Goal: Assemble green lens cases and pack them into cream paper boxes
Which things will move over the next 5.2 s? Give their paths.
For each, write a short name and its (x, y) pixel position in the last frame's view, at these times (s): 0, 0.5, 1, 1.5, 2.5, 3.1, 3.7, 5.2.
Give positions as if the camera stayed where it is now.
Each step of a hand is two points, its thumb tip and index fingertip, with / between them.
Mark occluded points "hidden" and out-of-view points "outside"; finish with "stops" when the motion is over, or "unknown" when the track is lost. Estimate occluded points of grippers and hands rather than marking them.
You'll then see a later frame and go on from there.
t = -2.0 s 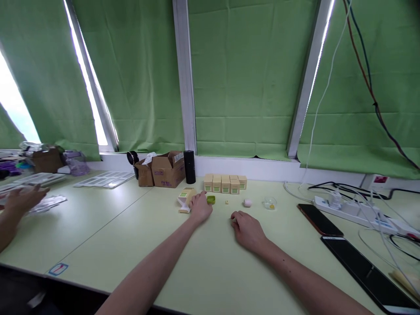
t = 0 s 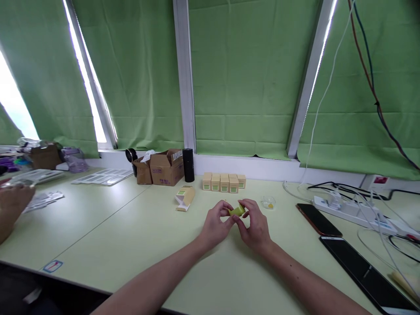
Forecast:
green square plastic cap: (237, 211) (237, 207) (234, 210) (221, 198) (223, 201) (230, 209) (232, 212) (235, 217)
left hand: (238, 214)/(232, 213) (228, 208)/(229, 199) (227, 215)/(240, 202) (223, 206)/(219, 192) (227, 211)/(220, 197) (233, 220)/(228, 203) (234, 222)/(230, 206) (239, 229)/(236, 210)
right hand: (239, 216)/(238, 203) (238, 215)/(239, 201) (234, 217)/(235, 205) (238, 216)/(230, 210) (239, 220)/(233, 220) (247, 205)/(242, 211) (243, 209)/(241, 207) (244, 217)/(238, 215)

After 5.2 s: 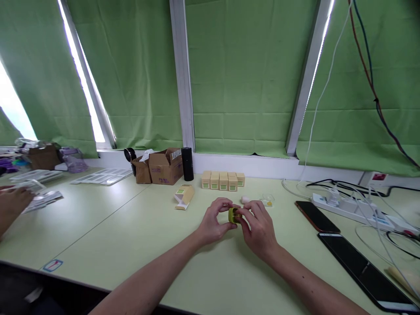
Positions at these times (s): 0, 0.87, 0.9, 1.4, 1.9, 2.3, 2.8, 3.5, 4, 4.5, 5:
left hand: (237, 227)/(234, 208) (237, 229)/(236, 209) (237, 229)/(236, 209) (234, 222)/(233, 206) (234, 219)/(233, 202) (229, 211)/(230, 214) (229, 212)/(229, 216) (229, 212)/(229, 216) (229, 210)/(228, 215) (224, 205)/(224, 213) (227, 214)/(229, 201)
right hand: (242, 215)/(236, 213) (240, 216)/(236, 219) (240, 216)/(236, 219) (242, 218)/(235, 210) (241, 217)/(236, 202) (241, 217)/(236, 205) (241, 218)/(235, 208) (240, 217)/(235, 207) (240, 217)/(236, 206) (241, 215)/(237, 204) (243, 216)/(238, 201)

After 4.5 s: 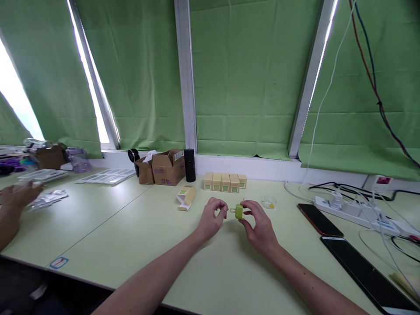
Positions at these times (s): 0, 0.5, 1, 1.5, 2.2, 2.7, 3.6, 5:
green square plastic cap: (239, 212) (240, 210) (237, 211) (237, 211) (237, 211) (237, 211) (243, 205) (225, 200)
small cream hanging loop: (232, 210) hidden hidden hidden hidden hidden (237, 210) (218, 204)
left hand: (226, 207)/(226, 214) (229, 215)/(232, 202) (233, 218)/(237, 206) (231, 217)/(237, 206) (233, 217)/(238, 204) (232, 217)/(237, 204) (230, 219)/(236, 201) (229, 206)/(226, 194)
right hand: (243, 217)/(239, 205) (245, 217)/(241, 202) (244, 218)/(236, 211) (242, 218)/(232, 211) (244, 218)/(234, 211) (243, 217)/(234, 212) (247, 204)/(240, 208) (252, 208)/(248, 197)

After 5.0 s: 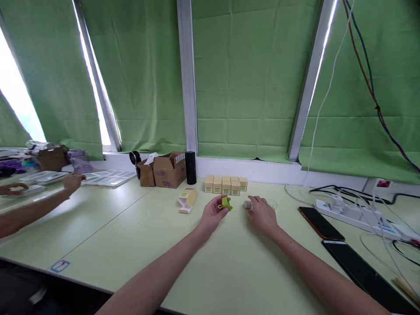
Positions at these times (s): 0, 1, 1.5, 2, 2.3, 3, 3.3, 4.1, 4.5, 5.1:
green square plastic cap: (226, 203) (227, 203) (228, 204) (229, 205) (230, 206) (232, 210) (233, 210) (230, 204) (230, 208) (232, 209)
white cube-shaped insert: (247, 205) (243, 202) (245, 207) (240, 205) (239, 208) (239, 211) (239, 211) (235, 210) (233, 211) (235, 213)
left hand: (231, 209)/(227, 196) (230, 210)/(228, 196) (231, 212)/(229, 196) (230, 213)/(230, 197) (230, 215)/(232, 199) (231, 218)/(236, 202) (233, 218)/(235, 203) (234, 208)/(231, 198) (231, 207)/(237, 206) (233, 210)/(238, 202)
right hand: (253, 211)/(249, 200) (247, 201)/(244, 201) (242, 210)/(242, 201) (242, 207)/(239, 202) (239, 209)/(237, 206) (238, 210)/(235, 210) (239, 208)/(236, 209) (239, 205)/(236, 214) (236, 217)/(234, 205) (239, 216)/(233, 207)

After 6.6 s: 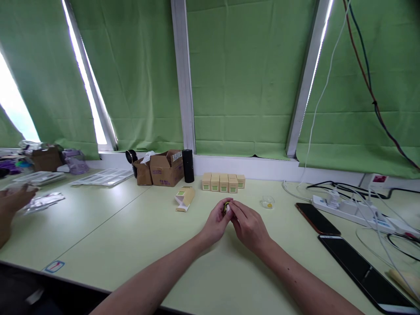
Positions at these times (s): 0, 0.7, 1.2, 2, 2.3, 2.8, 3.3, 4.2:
green square plastic cap: (226, 207) (225, 205) (229, 209) (233, 207) (231, 209) (225, 199) (222, 197) (220, 196)
white cube-shaped insert: (228, 208) (228, 205) (232, 204) hidden hidden (229, 204) (226, 201) (224, 200)
clear plastic cover with yellow sticker: (268, 202) (268, 202) (268, 202) (268, 202) (268, 202) (268, 202) (268, 201) (253, 197)
left hand: (233, 209)/(235, 201) (231, 206)/(232, 197) (229, 204)/(229, 195) (225, 213)/(234, 200) (228, 214)/(233, 202) (227, 202)/(226, 198) (222, 197)/(225, 199) (221, 197)/(224, 198)
right hand: (234, 214)/(226, 203) (233, 214)/(228, 198) (234, 212)/(233, 200) (239, 202)/(234, 206) (239, 201)/(236, 212) (258, 196)/(258, 193) (270, 208)/(274, 192) (255, 195)/(255, 193)

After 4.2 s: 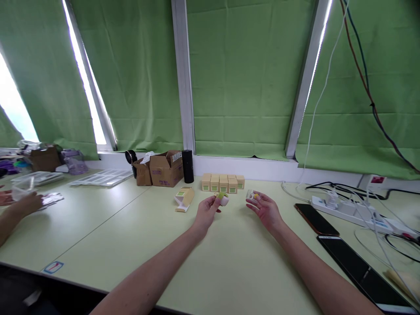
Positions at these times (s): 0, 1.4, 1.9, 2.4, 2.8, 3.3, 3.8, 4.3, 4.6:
green square plastic cap: (220, 197) (224, 200) (219, 196) (224, 199) (229, 203) stops
white cube-shaped insert: (224, 200) (228, 206) (222, 200) (226, 204) (231, 209) stops
clear plastic cover with yellow sticker: (253, 198) (232, 212) (239, 209) (235, 210) (233, 212) (233, 213) (233, 211) (232, 213) (233, 208)
left hand: (221, 197)/(224, 199) (225, 201)/(227, 201) (219, 196)/(221, 197) (223, 199)/(225, 197) (228, 205)/(228, 201) (230, 208)/(229, 202) (228, 207)/(225, 200) (231, 210)/(229, 202) (226, 206)/(226, 198)
right hand: (255, 196)/(255, 194) (231, 214)/(234, 201) (243, 201)/(238, 203) (234, 214)/(239, 200) (234, 215)/(237, 200) (233, 215)/(236, 201) (234, 211)/(237, 199) (234, 209)/(235, 200) (238, 204)/(235, 199)

